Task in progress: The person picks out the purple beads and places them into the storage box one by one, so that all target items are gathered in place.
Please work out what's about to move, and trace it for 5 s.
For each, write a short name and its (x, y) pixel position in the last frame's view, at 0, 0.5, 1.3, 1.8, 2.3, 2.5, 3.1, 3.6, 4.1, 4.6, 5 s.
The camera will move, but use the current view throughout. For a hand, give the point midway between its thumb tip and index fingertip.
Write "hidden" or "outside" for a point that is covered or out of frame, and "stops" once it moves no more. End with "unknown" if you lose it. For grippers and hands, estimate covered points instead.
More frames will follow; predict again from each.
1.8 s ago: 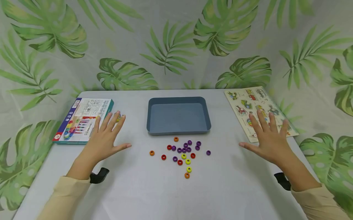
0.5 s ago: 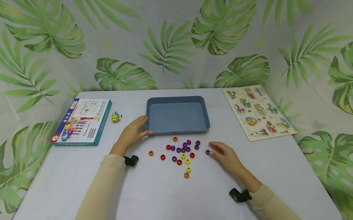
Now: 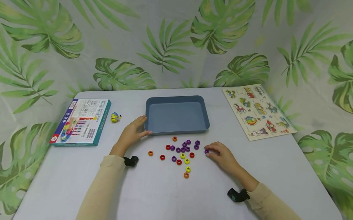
purple bead: (207, 152) (204, 127) (189, 118) (191, 114) stops
purple bead: (197, 142) (197, 142) (197, 142) (197, 142) (197, 142) (197, 143) (197, 121) (187, 120) stops
right hand: (207, 150) (205, 127) (189, 119) (194, 120) (200, 142) (199, 142) (199, 122) (188, 120) (191, 123) (196, 146) (197, 144)

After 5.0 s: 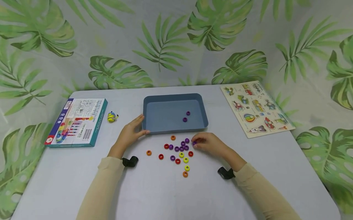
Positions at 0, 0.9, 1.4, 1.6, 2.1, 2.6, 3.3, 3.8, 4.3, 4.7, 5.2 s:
purple bead: (194, 144) (179, 114) stops
purple bead: (187, 141) (187, 141) (187, 141) (187, 141) (187, 140) (191, 126) (186, 113) (193, 116) (201, 119) stops
purple bead: (186, 148) (186, 148) (186, 148) (186, 148) (186, 148) (186, 148) (186, 148) (186, 148) (186, 148) (187, 147) (189, 116)
right hand: (195, 143) (180, 114) (181, 115) (185, 126) (189, 140) (192, 126) (187, 113) (187, 119) (187, 146) (187, 147) (190, 117)

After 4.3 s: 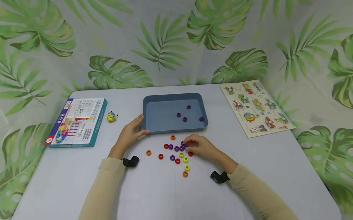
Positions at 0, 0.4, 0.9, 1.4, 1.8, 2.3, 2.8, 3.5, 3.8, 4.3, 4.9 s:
purple bead: (186, 147) (186, 147) (188, 115) (185, 112) stops
purple bead: (183, 143) (183, 143) (183, 143) (183, 143) (183, 143) (183, 143) (179, 142) (177, 117) (176, 119) stops
right hand: (187, 146) (187, 147) (189, 117) (186, 111) (185, 111) (182, 138) (181, 142) (179, 117) (178, 118) (178, 119) (183, 146)

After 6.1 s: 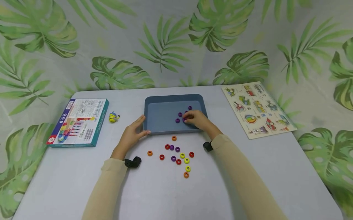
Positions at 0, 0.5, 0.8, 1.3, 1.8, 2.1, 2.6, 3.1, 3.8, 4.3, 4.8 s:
purple bead: (178, 149) (178, 149) (178, 149) (178, 149) (178, 142) (187, 115) stops
purple bead: (172, 147) (172, 147) (172, 147) (172, 147) (172, 147) (172, 147) (172, 147) (172, 147) (172, 147) (181, 126) (180, 122)
right hand: (186, 119) (185, 120) (182, 138) (179, 148) (180, 141) (188, 117) (188, 115) (182, 126) (173, 148) (182, 127) (182, 121)

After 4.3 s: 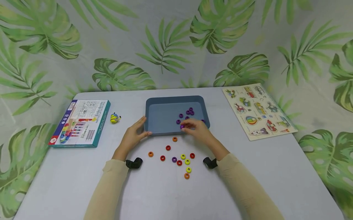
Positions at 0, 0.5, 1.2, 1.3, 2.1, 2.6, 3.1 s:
purple bead: (174, 159) (174, 159) (174, 159) (174, 159) (174, 159) (175, 145) (187, 117)
right hand: (183, 128) (183, 122) (185, 120) (183, 128) (174, 160) (177, 145) (188, 117)

